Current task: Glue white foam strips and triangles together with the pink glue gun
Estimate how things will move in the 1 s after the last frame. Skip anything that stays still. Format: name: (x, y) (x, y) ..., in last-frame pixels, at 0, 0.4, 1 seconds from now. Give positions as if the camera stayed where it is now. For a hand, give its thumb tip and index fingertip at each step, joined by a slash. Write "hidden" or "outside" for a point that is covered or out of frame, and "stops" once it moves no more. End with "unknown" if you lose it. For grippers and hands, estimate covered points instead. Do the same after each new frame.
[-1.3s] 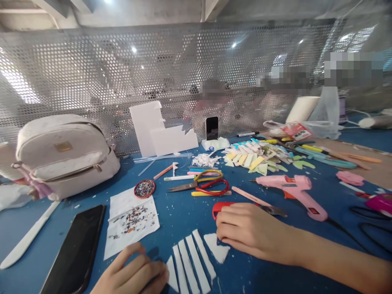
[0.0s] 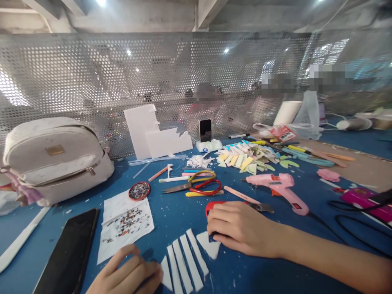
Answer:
right hand: (214, 236)/(214, 237) (214, 232)/(216, 235) outside/(181, 237)

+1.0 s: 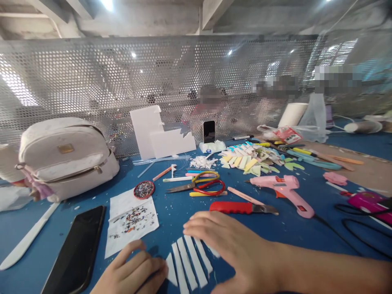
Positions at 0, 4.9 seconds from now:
right hand: (209, 292)/(187, 235) (272, 195)/(287, 202)

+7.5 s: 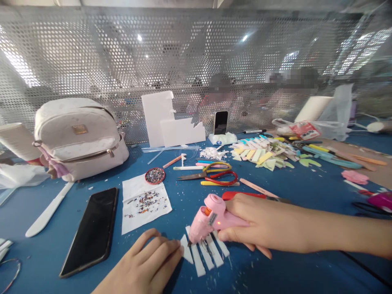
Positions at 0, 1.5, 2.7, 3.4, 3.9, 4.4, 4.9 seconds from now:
pink hot glue gun: (213, 218) (214, 219) hidden (213, 217) (219, 215) (224, 226) (223, 222)

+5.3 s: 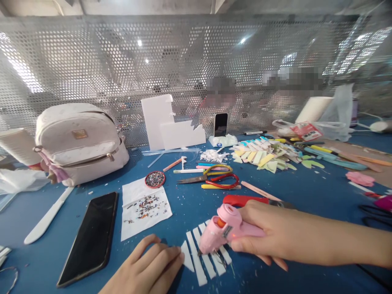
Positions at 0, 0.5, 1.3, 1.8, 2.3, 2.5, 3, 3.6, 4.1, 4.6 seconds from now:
right hand: (231, 244)/(245, 251) (229, 239)/(235, 247) (228, 239)/(236, 250) (232, 241)/(233, 251) (229, 241)/(239, 254) (229, 239)/(242, 254) (229, 239)/(239, 250) (229, 237)/(240, 250) (231, 242)/(240, 255) (232, 238)/(246, 250)

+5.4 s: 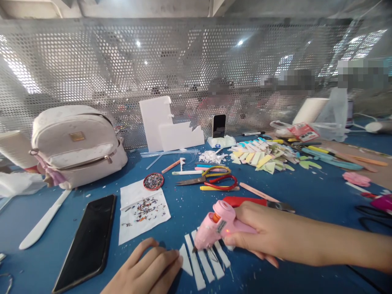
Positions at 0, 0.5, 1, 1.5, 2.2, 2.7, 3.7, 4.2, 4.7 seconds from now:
pink hot glue gun: (220, 224) (222, 224) (227, 227) (227, 227) (221, 227) (226, 236) (222, 231) (226, 230) (223, 228)
right hand: (225, 237)/(230, 247) (227, 239)/(229, 248) (231, 241)/(234, 249) (230, 243)/(236, 256) (224, 241)/(237, 251) (234, 251)/(239, 260) (227, 245)/(240, 252) (229, 246)/(229, 246) (226, 242)/(233, 247)

